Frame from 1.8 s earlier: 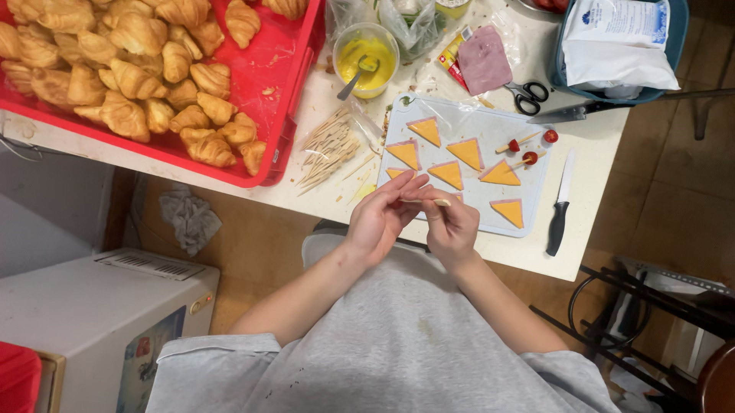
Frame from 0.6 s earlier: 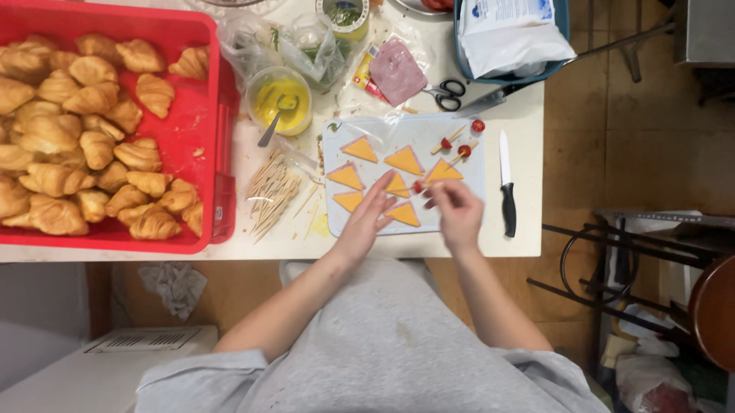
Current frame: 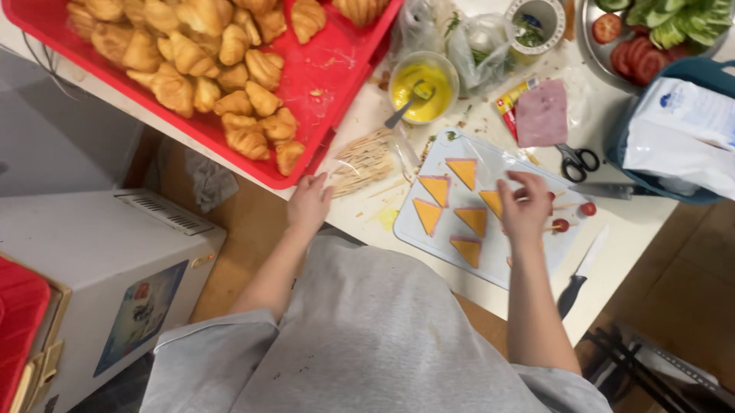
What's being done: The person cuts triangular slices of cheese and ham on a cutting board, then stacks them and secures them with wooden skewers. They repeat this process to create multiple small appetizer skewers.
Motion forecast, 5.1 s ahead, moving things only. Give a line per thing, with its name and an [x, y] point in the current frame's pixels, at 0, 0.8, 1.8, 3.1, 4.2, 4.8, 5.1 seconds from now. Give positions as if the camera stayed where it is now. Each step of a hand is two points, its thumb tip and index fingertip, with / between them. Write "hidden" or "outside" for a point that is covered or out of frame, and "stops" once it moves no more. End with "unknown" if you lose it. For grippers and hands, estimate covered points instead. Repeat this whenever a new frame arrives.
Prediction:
wooden skewer: hidden hidden [415, 167] [466, 201] [503, 276] [466, 238] [453, 221]
cherry tomato half: hidden hidden hidden [444, 164] [498, 245] [462, 213] [446, 192]
wooden skewer: hidden hidden [412, 162] [471, 210] [518, 308] [472, 264] [452, 239]
left hand: [329, 190]/[322, 174] [328, 184]/[325, 184] [392, 162]/[390, 157] [433, 165]/[448, 155] [490, 257]/[498, 238] [454, 226]/[462, 205] [437, 203]/[444, 187]
right hand: [501, 183]/[509, 175] [414, 181]/[415, 175] [424, 155]/[419, 156] [495, 213]/[496, 209] [535, 312]/[541, 308] [492, 267]/[495, 262] [471, 243]/[472, 239]

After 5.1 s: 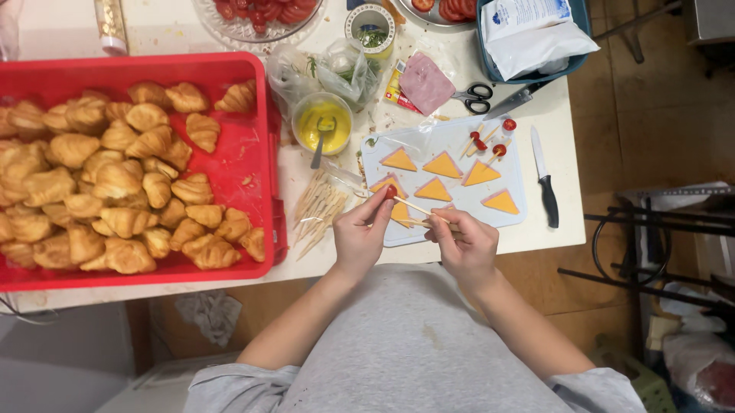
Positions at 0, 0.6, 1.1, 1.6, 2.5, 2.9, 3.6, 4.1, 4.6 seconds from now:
wooden skewer: [418, 209] [424, 214] [489, 204] [500, 175] stops
cherry tomato half: [390, 192] [411, 204] [488, 197] [500, 174] stops
wooden skewer: [420, 225] [421, 224] [492, 211] [516, 186] [396, 212] [384, 189] [397, 195] [399, 196] [417, 195]
left hand: [389, 205]/[387, 188] [406, 214]/[408, 198] [443, 217]/[443, 197] [475, 222]/[467, 208] [309, 225]/[299, 216] [237, 61]/[226, 43] [243, 32]/[245, 28] [213, 35]/[212, 30] [299, 69]/[301, 63]
right hand: [436, 218]/[435, 214] [423, 217]/[423, 213] [498, 196]/[493, 199] [520, 173]/[516, 172] [410, 209]/[402, 209] [400, 186]/[393, 188] [412, 197]/[407, 199] [414, 198]/[407, 201] [431, 198]/[423, 200]

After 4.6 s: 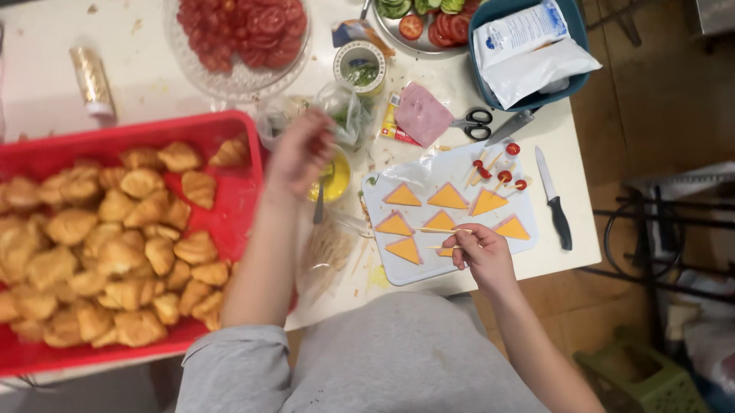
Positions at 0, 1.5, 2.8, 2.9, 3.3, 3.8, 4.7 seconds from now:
wooden skewer: [446, 229] [547, 250] [543, 252] [541, 253] [528, 254] [524, 244] [506, 183]
cherry tomato half: hidden [504, 241] [497, 242] [494, 242] [494, 243] [504, 239] [508, 178]
left hand: [318, 122]/[319, 116] [508, 244]/[508, 233] [502, 245]/[500, 231] [501, 246]/[500, 232] [502, 247]/[499, 231] [503, 245]/[500, 229] [481, 223]/[469, 204]
right hand: [462, 232]/[453, 233] [571, 254]/[563, 250] [563, 257]/[558, 252] [560, 257]/[555, 251] [545, 258]/[539, 251] [532, 248]/[525, 241] [542, 169]/[533, 163]

